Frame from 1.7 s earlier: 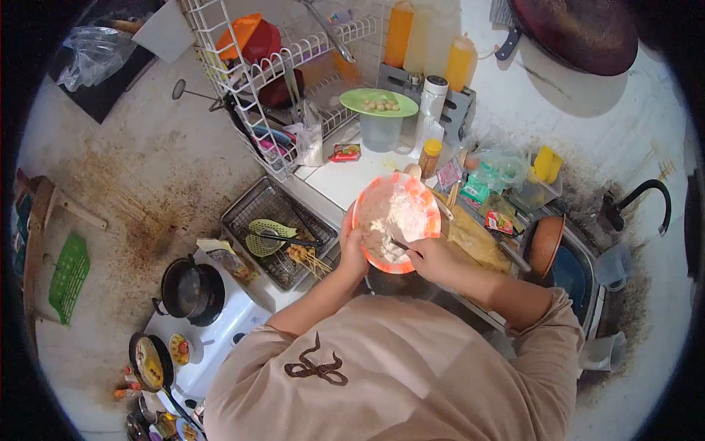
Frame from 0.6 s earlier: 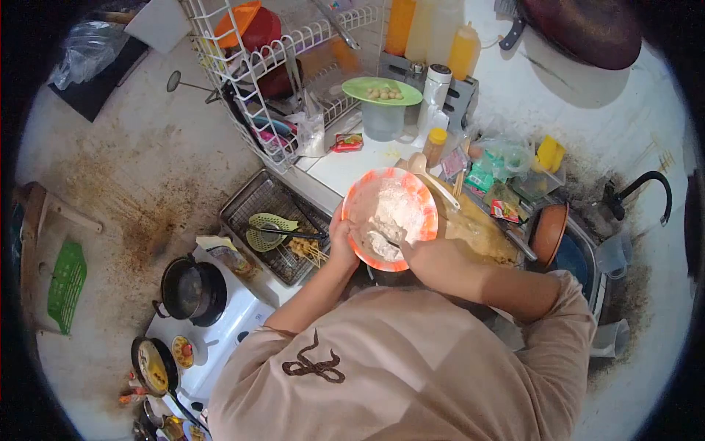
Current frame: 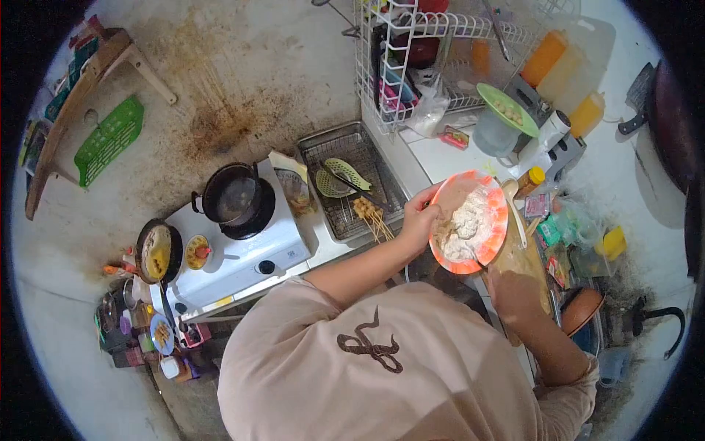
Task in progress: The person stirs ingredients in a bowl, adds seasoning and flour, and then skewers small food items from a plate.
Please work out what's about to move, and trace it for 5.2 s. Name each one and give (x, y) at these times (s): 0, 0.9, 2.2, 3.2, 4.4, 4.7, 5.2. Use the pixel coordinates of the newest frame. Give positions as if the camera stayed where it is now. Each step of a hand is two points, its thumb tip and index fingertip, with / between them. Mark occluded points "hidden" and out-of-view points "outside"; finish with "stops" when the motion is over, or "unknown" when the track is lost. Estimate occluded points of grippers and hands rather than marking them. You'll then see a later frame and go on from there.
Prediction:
orange-rimmed bowl of dough: (468, 222) (465, 234) (470, 230) (478, 230) (496, 229) (493, 224) (498, 230)
metal mixing spoon: (474, 255) (458, 249) (463, 247) (468, 256) (515, 245) (492, 251) (502, 250)
left hand: (438, 217)/(446, 186) (437, 229)/(447, 199) (441, 226)/(447, 197) (450, 221)/(457, 198) (463, 215)/(476, 196) (462, 205)/(475, 187) (467, 213)/(481, 192)
right hand: (498, 284)/(500, 280) (481, 271)/(478, 258) (483, 269)/(482, 260) (478, 265)/(472, 272) (527, 271)/(524, 263) (508, 274)/(507, 268) (521, 279)/(520, 263)

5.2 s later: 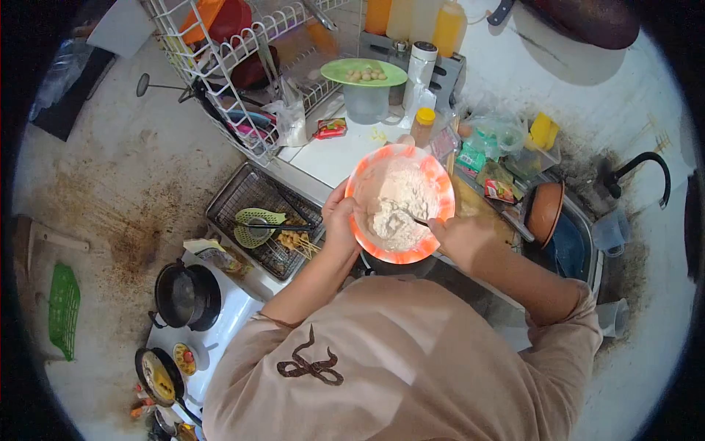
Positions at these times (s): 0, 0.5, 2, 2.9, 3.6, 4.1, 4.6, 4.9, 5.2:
metal mixing spoon: (415, 219) (424, 210) (430, 203) (413, 239) (413, 243) (408, 240) (432, 190) (430, 226) (414, 236)
left hand: (357, 209)/(364, 177) (355, 211)/(362, 179) (361, 206)/(364, 174) (364, 210)/(360, 184) (352, 210)/(349, 179) (357, 218)/(362, 184) (362, 219)/(366, 185) (361, 220)/(360, 189) (353, 215)/(352, 181)
right hand: (451, 236)/(443, 221) (450, 232)/(449, 224) (456, 229)/(450, 207) (427, 249)/(426, 255) (439, 265)/(437, 252) (436, 256)/(431, 250) (464, 220)/(457, 204) (451, 247)/(450, 242) (435, 246)/(434, 248)

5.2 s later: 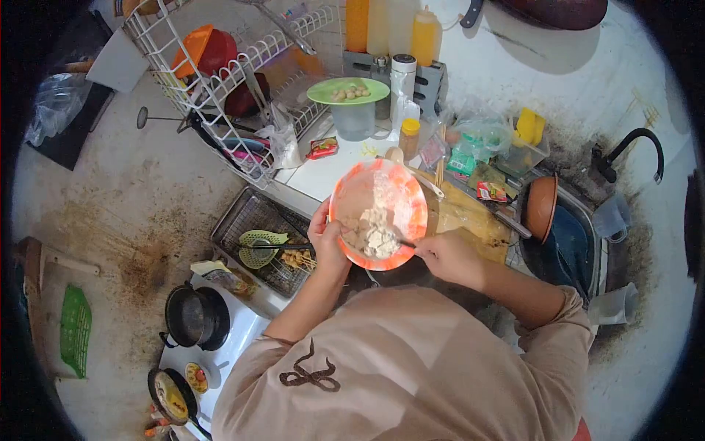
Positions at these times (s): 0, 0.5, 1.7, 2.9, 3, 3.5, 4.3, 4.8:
orange-rimmed bowl of dough: (378, 214) (386, 221) (382, 214) (368, 221) (367, 215) (380, 212) (406, 211) (415, 191)
metal mixing spoon: (404, 243) (411, 211) (392, 246) (386, 238) (394, 221) (399, 237) (416, 202) (443, 195)
left hand: (343, 227)/(340, 196) (351, 236)/(344, 206) (348, 224)/(345, 209) (331, 227)/(330, 211) (330, 225)/(330, 209) (342, 219)/(342, 201) (370, 209)/(379, 186) (379, 172)/(380, 168)
right hand: (425, 251)/(424, 253) (435, 239)/(429, 224) (417, 256)/(420, 250) (416, 248)/(415, 239) (433, 229)/(427, 219) (431, 247)/(428, 236) (438, 205)/(438, 204) (465, 190)/(468, 182)

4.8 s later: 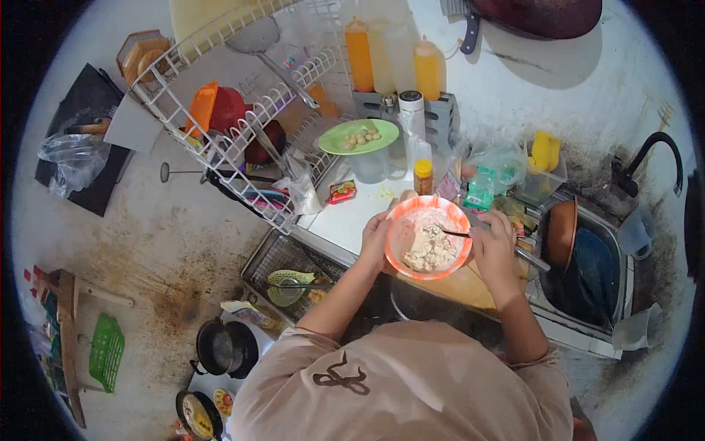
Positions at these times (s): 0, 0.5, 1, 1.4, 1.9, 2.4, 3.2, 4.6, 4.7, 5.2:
clear plastic bag of flour: (304, 192) (301, 187) (304, 205) (311, 196) (398, 221) (457, 234) (459, 244) (476, 245) (476, 247) (466, 242)
left hand: (391, 220)/(392, 216) (304, 179)/(287, 193) (293, 188)/(292, 193) (298, 177)/(302, 175) (399, 193)/(402, 191) (459, 211)/(461, 206) (458, 222)/(457, 215) (456, 210)/(462, 209) (445, 216)/(449, 215) (418, 220)/(416, 225)
right hand: (473, 237)/(476, 228) (468, 253)/(474, 256) (476, 257)/(478, 256) (466, 249)/(471, 250) (496, 256)/(492, 252) (527, 264)/(527, 269) (552, 269)/(553, 272) (493, 256)/(485, 253) (492, 257)/(488, 253) (480, 252)/(486, 243)

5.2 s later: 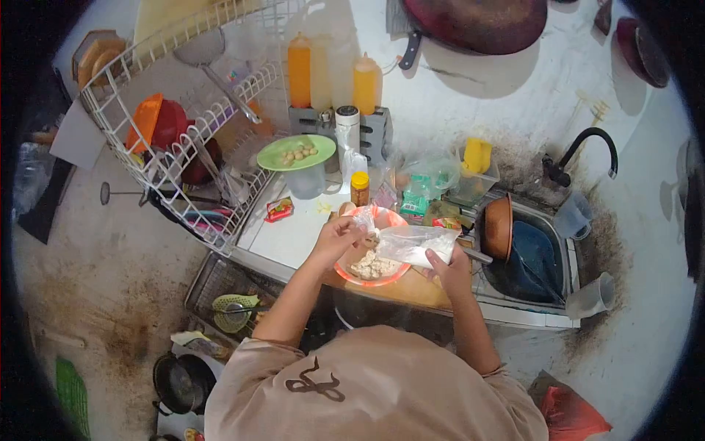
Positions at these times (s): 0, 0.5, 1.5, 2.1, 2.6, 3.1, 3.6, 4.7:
clear plastic bag of flour: (413, 244) (410, 237) (397, 233) (403, 235) (394, 237) (402, 235) (417, 233) (391, 215)
left hand: (364, 229)/(362, 234) (359, 236)/(355, 239) (354, 244)/(349, 241) (356, 239)/(352, 236) (348, 244)/(343, 242) (357, 248)/(350, 245) (374, 243)/(369, 241) (358, 161)/(366, 171)
right hand: (427, 252)/(431, 243) (423, 249)/(431, 235) (410, 242)/(418, 228) (416, 244)/(429, 224) (405, 240)/(412, 228) (415, 240)/(418, 230) (426, 240)/(433, 230) (446, 244)/(430, 243)

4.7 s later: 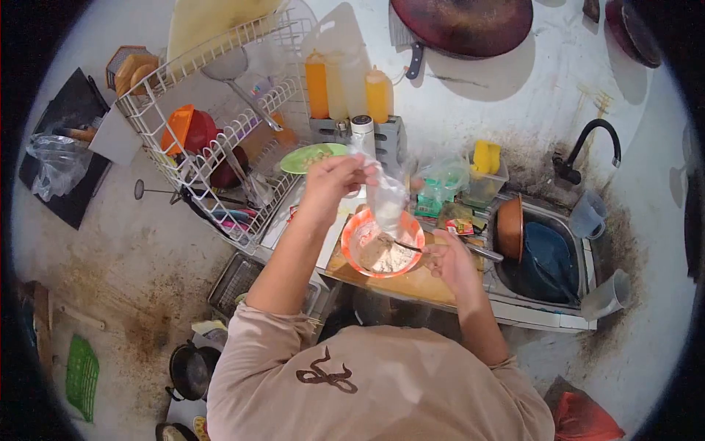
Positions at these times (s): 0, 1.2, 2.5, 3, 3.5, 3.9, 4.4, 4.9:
metal mixing spoon: (404, 245) (383, 241) (410, 234) (379, 264) (383, 253) (401, 257) (387, 266) (386, 239)
clear plastic bag of flour: (386, 200) (258, 208) (267, 220) stops
left hand: (358, 156)/(367, 165) (254, 213)/(260, 213) (356, 252)/(358, 227) (360, 249)/(359, 225) (354, 250)/(357, 226) (351, 250)/(353, 227) (354, 249)/(358, 232) (344, 249)/(345, 227)
right hand: (448, 235)/(433, 235) (403, 250)/(413, 246) (431, 260)/(431, 260) (395, 279)/(402, 283) (402, 266)/(406, 266) (420, 273)/(423, 273) (407, 276)/(417, 279) (401, 245)/(407, 245)

